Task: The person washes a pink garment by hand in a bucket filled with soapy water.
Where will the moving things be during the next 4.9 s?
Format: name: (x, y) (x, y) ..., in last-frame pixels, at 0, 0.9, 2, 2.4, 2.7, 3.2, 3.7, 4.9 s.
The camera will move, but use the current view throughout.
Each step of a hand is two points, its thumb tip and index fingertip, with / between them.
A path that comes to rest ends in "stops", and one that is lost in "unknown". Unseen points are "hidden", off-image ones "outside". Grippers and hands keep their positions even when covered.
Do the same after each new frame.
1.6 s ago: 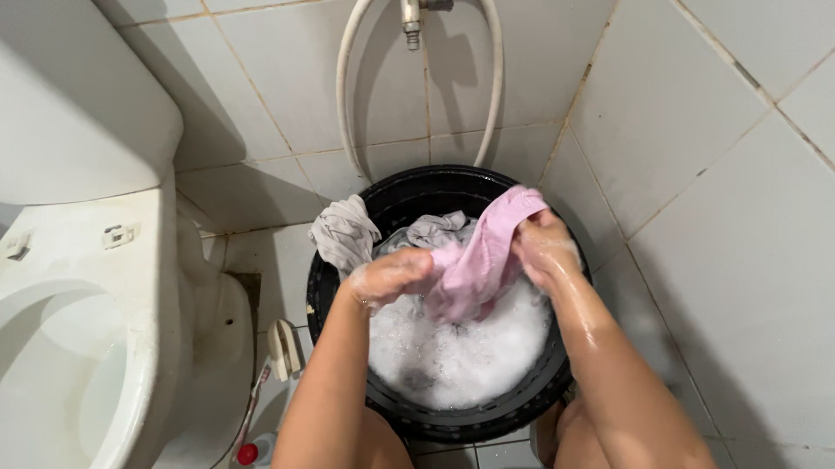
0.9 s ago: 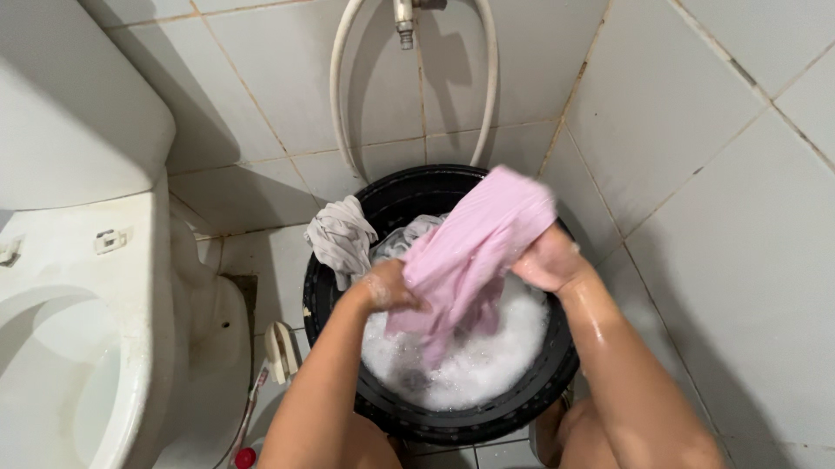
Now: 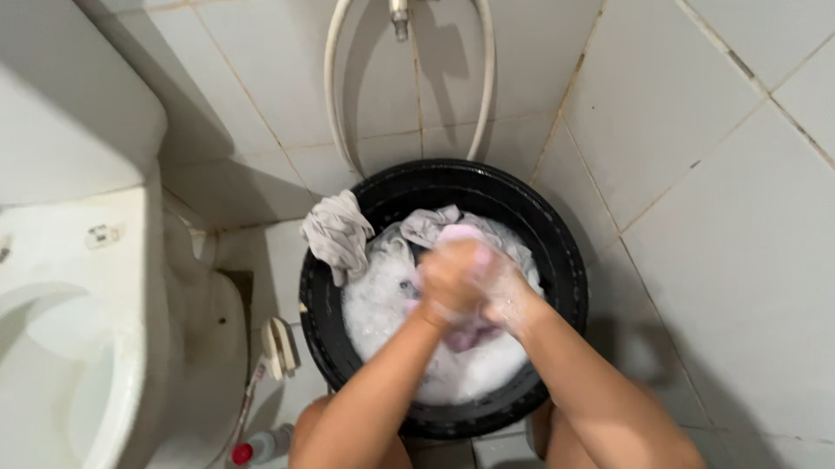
pink ribbed garment: (467, 280) (503, 247) (424, 264) (417, 232) (425, 231) (467, 259) (448, 245) (435, 249)
left hand: (470, 247)/(462, 249) (419, 255)/(425, 237) (383, 189)/(394, 190) (345, 184)/(363, 179) (348, 184)/(376, 173) (442, 265)/(433, 226) (403, 221)/(400, 190) (387, 165)/(409, 166)
right hand: (447, 249)/(430, 251) (547, 210)/(513, 198) (456, 280)/(436, 270) (432, 264)/(444, 253) (450, 258)/(451, 232) (515, 218)/(456, 212) (495, 208)/(465, 219) (453, 259)/(440, 254)

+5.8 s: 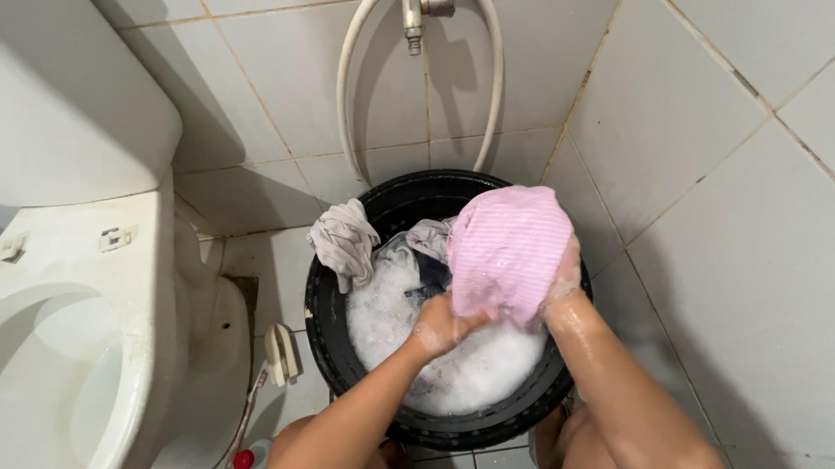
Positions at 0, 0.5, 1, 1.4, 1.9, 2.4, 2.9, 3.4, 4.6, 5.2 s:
pink ribbed garment: (509, 251) (462, 260) (473, 257) (478, 271) (453, 256) (438, 281) (441, 254) (404, 242) (449, 301) (436, 271)
left hand: (495, 318)/(468, 325) (438, 220)/(429, 227) (461, 258)/(453, 247) (479, 305)/(454, 263) (384, 216)/(396, 210) (526, 293)/(525, 275) (406, 219)/(404, 215) (371, 213)/(351, 197) (470, 233)/(450, 207) (396, 197)/(405, 203)
right hand: (507, 234)/(507, 214) (493, 216)/(465, 219) (494, 222)/(461, 225) (481, 231)/(467, 228) (503, 212)/(480, 215) (472, 243)/(450, 245) (486, 215)/(441, 226) (412, 299)/(400, 278) (471, 241)/(439, 249) (476, 298)/(481, 295)

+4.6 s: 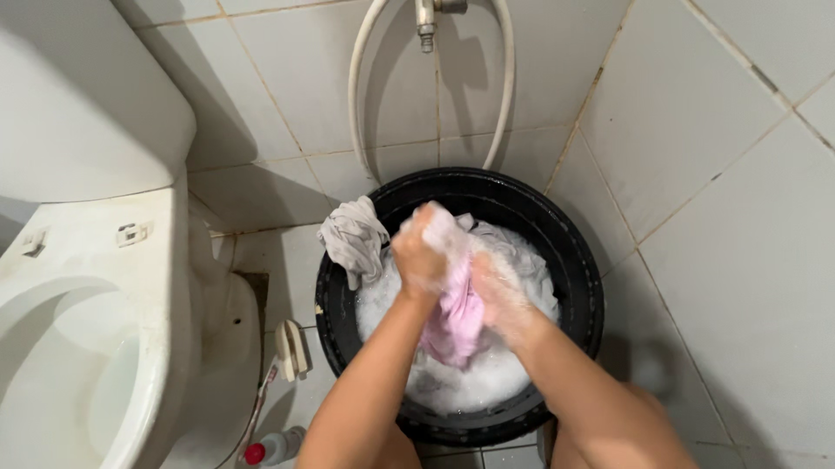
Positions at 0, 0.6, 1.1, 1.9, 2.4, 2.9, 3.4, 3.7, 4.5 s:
pink ribbed garment: (455, 297) (442, 267) (491, 253) (444, 287) (437, 273) (485, 248) (431, 290) (427, 294) (443, 287)
left hand: (477, 230)/(456, 203) (403, 193)/(412, 199) (428, 280)/(429, 268) (520, 286)/(514, 268) (404, 213)/(369, 197) (473, 312)/(465, 265) (513, 266)/(520, 250) (502, 252)/(497, 248) (447, 259)/(430, 222)
right hand: (477, 238)/(446, 246) (482, 295)/(487, 293) (583, 194)/(541, 187) (471, 237)/(447, 239) (472, 279)/(483, 286) (530, 239)/(473, 209) (491, 219)/(463, 225) (471, 240)/(448, 242) (477, 245)/(461, 242)

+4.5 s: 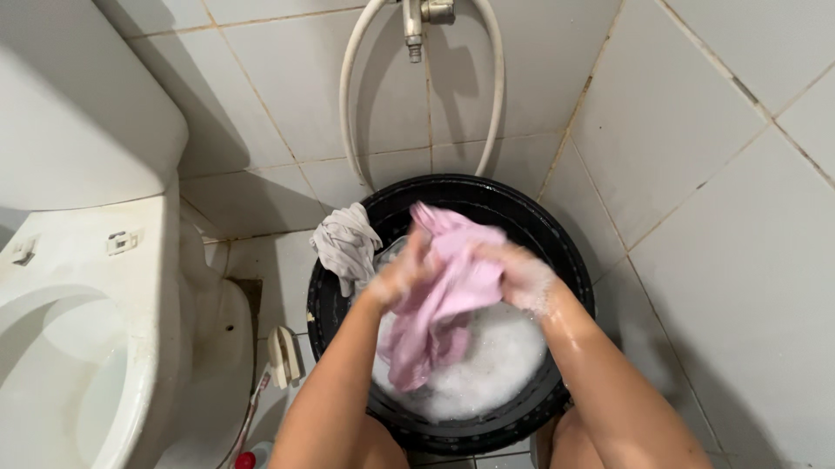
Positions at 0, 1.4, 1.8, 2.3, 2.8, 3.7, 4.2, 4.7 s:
pink ribbed garment: (441, 289) (480, 248) (499, 257) (457, 310) (476, 272) (468, 277) (438, 283) (464, 313)
left hand: (445, 261)/(428, 224) (440, 253)/(418, 224) (403, 242)/(410, 224) (471, 238)/(463, 225) (431, 237)/(433, 264) (418, 316)/(411, 251) (504, 280)/(499, 264) (456, 228)/(456, 236)
right hand: (475, 248)/(459, 244) (516, 205)/(489, 185) (563, 229)/(554, 193) (462, 257)/(443, 258) (513, 231)/(491, 213) (521, 236)/(501, 224) (479, 239)/(455, 245) (472, 254)/(444, 260)

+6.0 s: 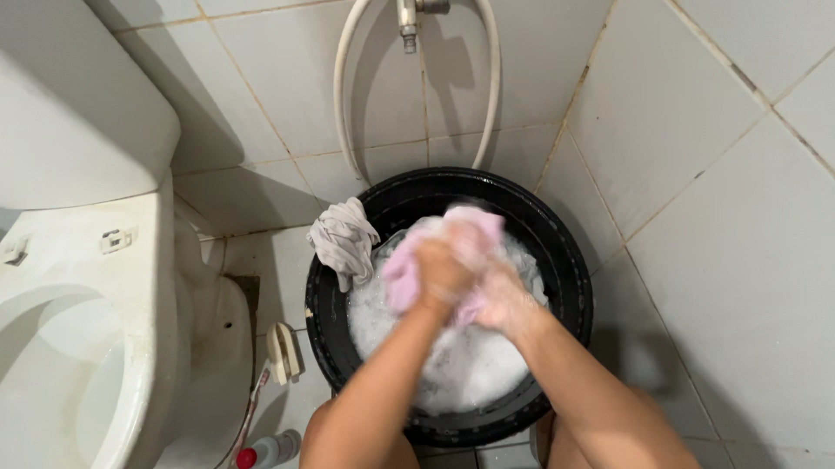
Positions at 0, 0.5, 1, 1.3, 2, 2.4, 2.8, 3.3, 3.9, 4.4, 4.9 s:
pink ribbed garment: (444, 254) (458, 258) (435, 272) (446, 238) (482, 306) (438, 304) (450, 295) (439, 262) (453, 296) (435, 296) (450, 301)
left hand: (471, 231)/(464, 226) (417, 218)/(419, 217) (397, 215)/(434, 208) (410, 248)/(423, 189) (435, 280)/(452, 276) (433, 261)/(443, 262) (433, 304)/(420, 276) (388, 224)/(390, 203) (459, 242)/(459, 228) (467, 261)/(472, 250) (430, 222)/(427, 232)
right hand: (459, 248)/(439, 250) (479, 228)/(460, 228) (467, 292)/(469, 291) (460, 240)/(454, 242) (536, 210)/(536, 234) (467, 298)/(460, 290) (498, 220)/(476, 228) (521, 191)/(486, 200) (465, 236)/(441, 249) (463, 242)/(441, 252) (470, 244)/(448, 250)

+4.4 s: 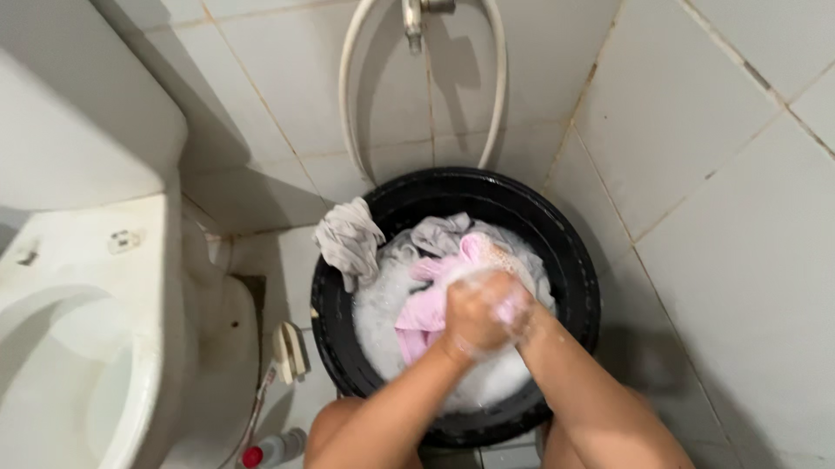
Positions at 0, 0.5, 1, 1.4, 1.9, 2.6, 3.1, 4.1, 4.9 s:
pink ribbed garment: (437, 293) (452, 299) (441, 286) (450, 291) (431, 284) (435, 312) (470, 270) (443, 287) (410, 281)
left hand: (469, 259)/(474, 247) (432, 218)/(429, 228) (374, 211)/(380, 213) (432, 242)/(429, 247) (477, 282)/(476, 279) (407, 237)/(399, 243) (416, 300)/(420, 282) (421, 230)/(409, 234) (362, 226)/(376, 222)
right hand: (465, 238)/(443, 248) (472, 241)/(450, 247) (492, 221)/(474, 224) (482, 225)/(469, 231) (445, 241)/(421, 253) (446, 271)/(445, 280) (489, 228)/(477, 227) (448, 247)/(419, 259) (464, 325)/(466, 320)

